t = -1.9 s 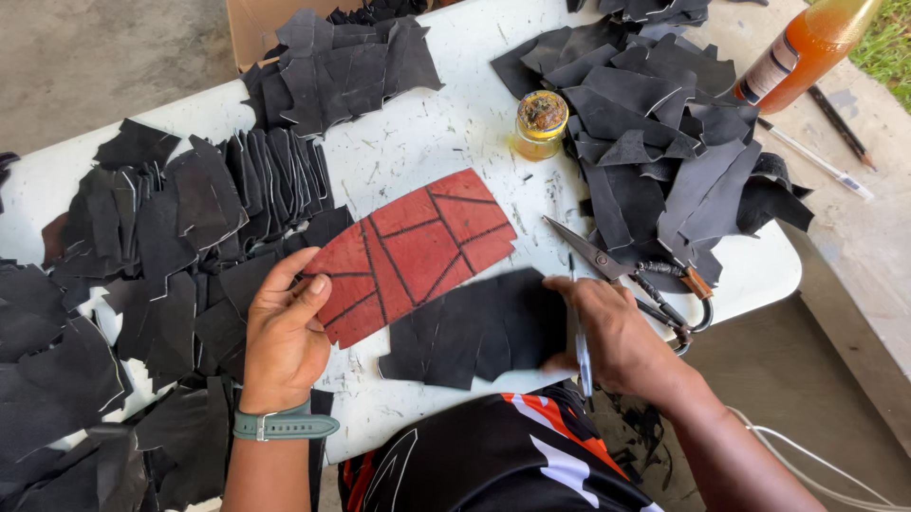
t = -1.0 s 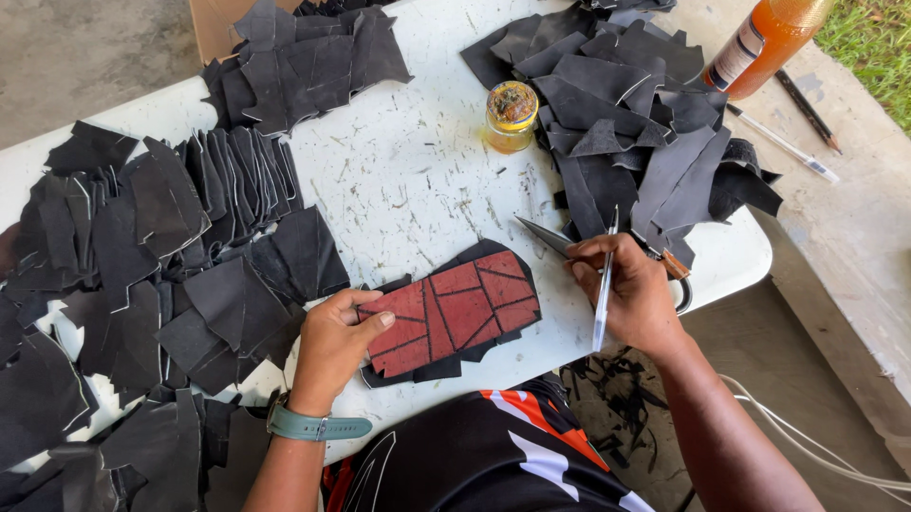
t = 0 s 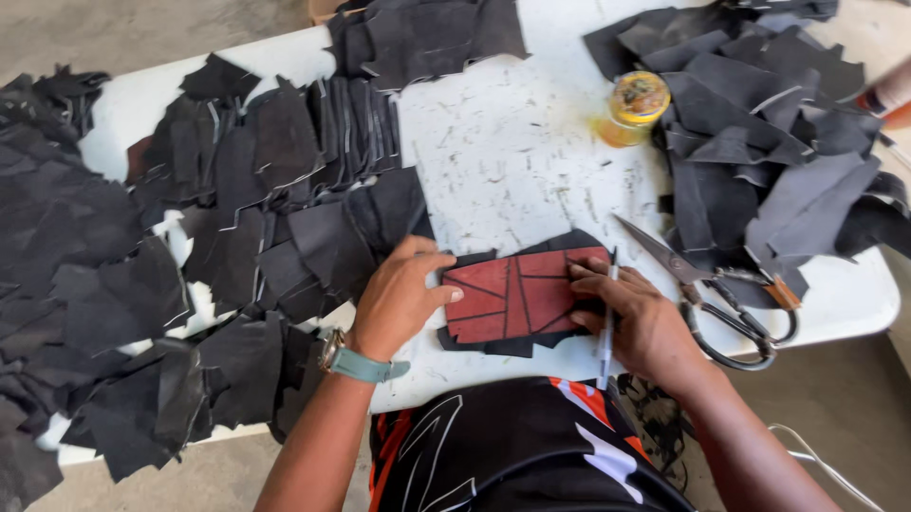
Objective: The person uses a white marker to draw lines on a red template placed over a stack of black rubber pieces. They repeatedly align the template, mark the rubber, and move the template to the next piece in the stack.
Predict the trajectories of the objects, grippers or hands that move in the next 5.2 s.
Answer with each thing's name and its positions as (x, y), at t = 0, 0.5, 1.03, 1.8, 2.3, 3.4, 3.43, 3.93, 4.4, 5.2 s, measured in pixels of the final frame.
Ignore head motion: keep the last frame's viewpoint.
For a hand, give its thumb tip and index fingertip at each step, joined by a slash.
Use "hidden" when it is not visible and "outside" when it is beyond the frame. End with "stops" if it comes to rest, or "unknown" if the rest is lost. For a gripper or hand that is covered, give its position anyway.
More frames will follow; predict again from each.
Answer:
red template with black lines: (524, 296) (532, 290) (535, 290) (539, 290) (527, 286) (545, 276) (544, 276) (534, 275) (542, 282) (541, 273)
white marker pen: (608, 321) (620, 316) (620, 315) (715, 312) (810, 263) (434, 276) (434, 276) (431, 298) (445, 225) (432, 253)
left hand: (458, 295)/(450, 260) (456, 303)/(455, 252) (459, 281)/(459, 264) (509, 313)/(534, 298) (535, 325)/(575, 289) (596, 372)/(559, 321) (596, 370)/(563, 310) (595, 337)/(579, 262) (555, 329)/(549, 317) (565, 328)/(559, 318)
right hand: (577, 318)/(577, 284) (586, 315)/(588, 278) (585, 317)/(587, 281) (696, 280)/(696, 232) (735, 226)/(727, 202) (432, 312)/(440, 302) (433, 312)/(443, 302) (433, 315)/(444, 305) (443, 253)/(449, 246) (435, 293)/(446, 291)

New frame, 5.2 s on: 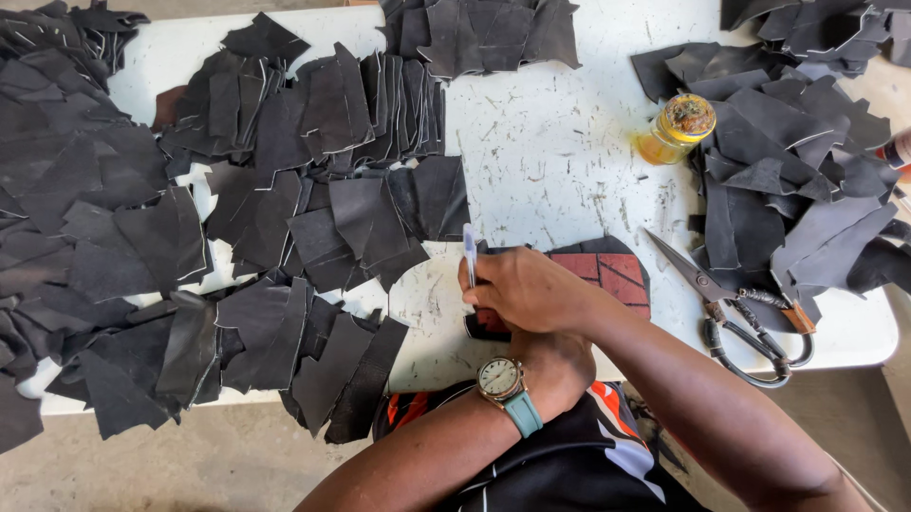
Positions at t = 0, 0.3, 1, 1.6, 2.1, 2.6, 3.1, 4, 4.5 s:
red template with black lines: (564, 289) (564, 290) (564, 295) (560, 296) (563, 307) (556, 308) stops
white marker pen: (470, 256) (471, 277) (478, 228) (484, 221) (618, 222) (600, 230) (491, 217) (495, 219) (627, 231)
left hand: (584, 345)/(576, 335) (588, 335)/(604, 291) (577, 351)/(569, 332) (576, 352)/(579, 330) (580, 342)/(603, 300) (574, 351)/(604, 302) (605, 365)/(613, 306) (601, 360)/(609, 310) (598, 342)/(607, 306)
right hand: (470, 297)/(478, 296) (469, 313)/(474, 302) (473, 261)/(481, 253) (475, 252)/(479, 245) (590, 254)/(597, 254) (608, 255)/(617, 243) (487, 254)/(481, 244) (483, 256)/(485, 249) (598, 251)/(598, 247)

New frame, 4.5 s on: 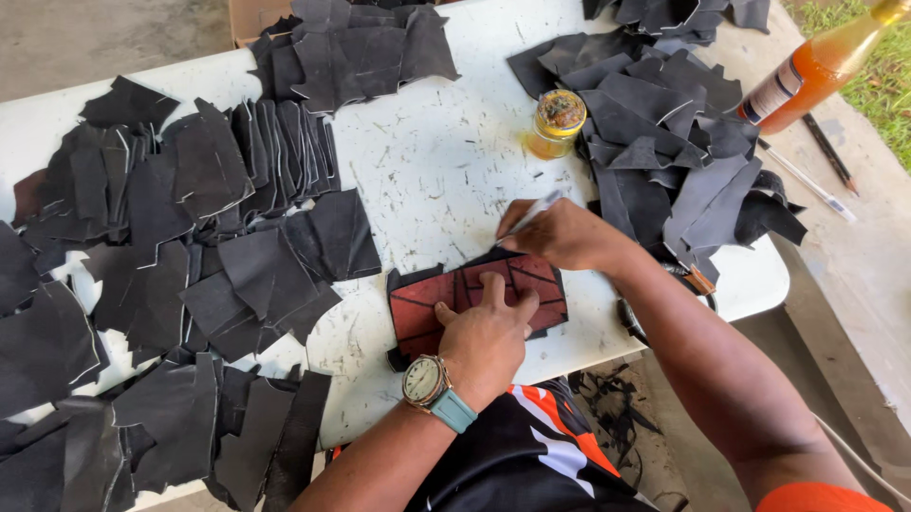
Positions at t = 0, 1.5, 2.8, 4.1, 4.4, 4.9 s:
white marker pen: (527, 219) (405, 233) (468, 230) (525, 206) (583, 198) (585, 228)
left hand: (524, 331)/(526, 294) (524, 328)/(529, 300) (543, 324)/(544, 285) (530, 316)/(534, 287) (542, 315)/(535, 292) (548, 317)/(541, 272)
right hand: (504, 244)/(505, 240) (400, 273)/(400, 264) (453, 272)/(451, 266) (510, 243)/(514, 237) (562, 237)/(563, 232) (562, 245)/(565, 239)

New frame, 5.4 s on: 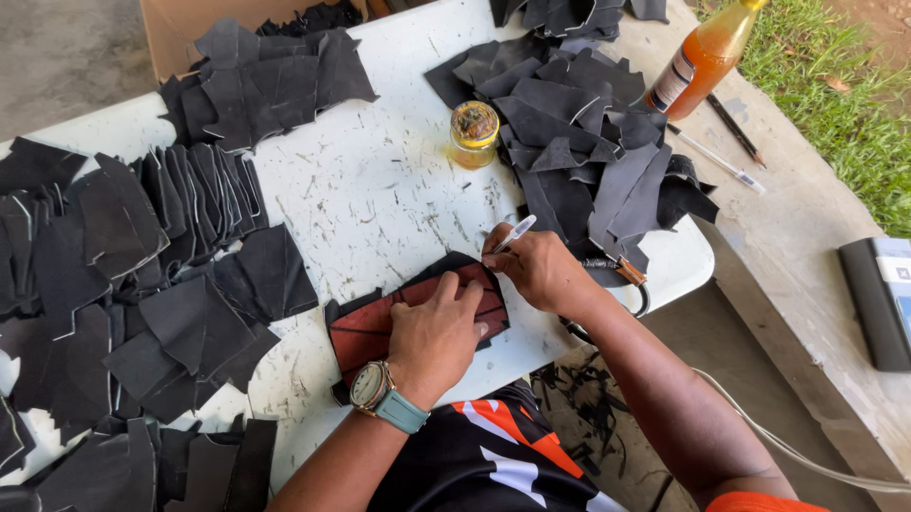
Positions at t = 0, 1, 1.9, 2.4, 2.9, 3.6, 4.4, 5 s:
white marker pen: (512, 236) (524, 250) (533, 297) (539, 288) (535, 291) (546, 301) (539, 307) (524, 310)
left hand: (485, 331)/(472, 288) (491, 334)/(479, 290) (490, 332)/(477, 291) (491, 330)/(479, 289) (491, 332)/(479, 293) (482, 331)/(475, 295) (460, 336)/(474, 292) (457, 343)/(473, 294)
right hand: (491, 261)/(495, 254) (501, 274)/(502, 273) (514, 321)/(513, 314) (517, 320)/(523, 315) (515, 319)/(515, 312) (517, 330)/(520, 317) (514, 336)/(511, 325) (500, 342)/(500, 330)

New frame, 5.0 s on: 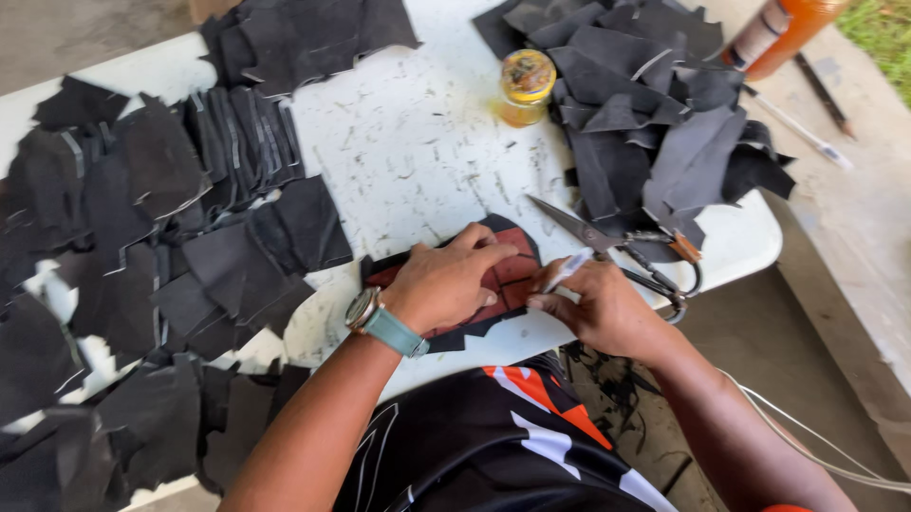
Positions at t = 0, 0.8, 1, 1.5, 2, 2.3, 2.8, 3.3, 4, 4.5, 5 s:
white marker pen: (561, 274) (497, 311) (554, 289) (572, 282) (585, 273) (519, 301) (487, 319) (486, 313) (429, 344) (429, 339) (592, 276)
left hand: (487, 303)/(508, 254) (459, 322)/(503, 258) (453, 311)/(502, 260) (454, 313)/(504, 267) (459, 315)/(508, 268) (455, 316)/(505, 266) (434, 322)/(494, 275) (431, 327)/(487, 274) (406, 315)/(467, 284) (411, 318)/(465, 285) (434, 303)/(460, 283)
right hand: (532, 306)/(533, 293) (478, 336)/(475, 325) (511, 319)/(506, 300) (541, 306)/(538, 295) (550, 300)/(547, 291) (484, 326)/(485, 318) (443, 345)/(443, 335) (448, 341)/(446, 333) (406, 363)/(399, 352) (405, 361)/(400, 352) (560, 300)/(551, 290)

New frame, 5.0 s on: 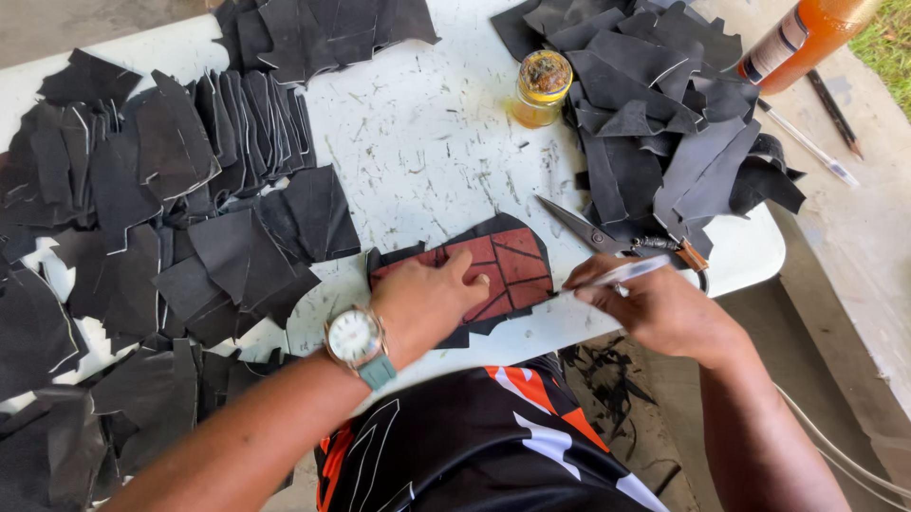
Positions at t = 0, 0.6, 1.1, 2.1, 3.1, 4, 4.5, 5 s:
red template with black lines: (463, 282) (475, 279) (476, 278) (487, 276) (488, 274) (456, 284) stops
white marker pen: (613, 276) (368, 291) (361, 295) (381, 298) (379, 300) (548, 264) (471, 322) (593, 276)
left hand: (452, 298)/(478, 279) (538, 354)/(499, 325) (535, 329)/(503, 296) (540, 337)/(524, 309) (534, 338)/(521, 309) (422, 306)/(470, 282) (432, 312)/(461, 289) (456, 309)/(499, 298)
right hand: (581, 298)/(571, 288) (366, 334)/(370, 322) (359, 330)/(369, 321) (376, 335)/(383, 329) (375, 330)/(382, 319) (493, 301)/(492, 297) (432, 343)/(437, 330) (545, 306)/(548, 294)

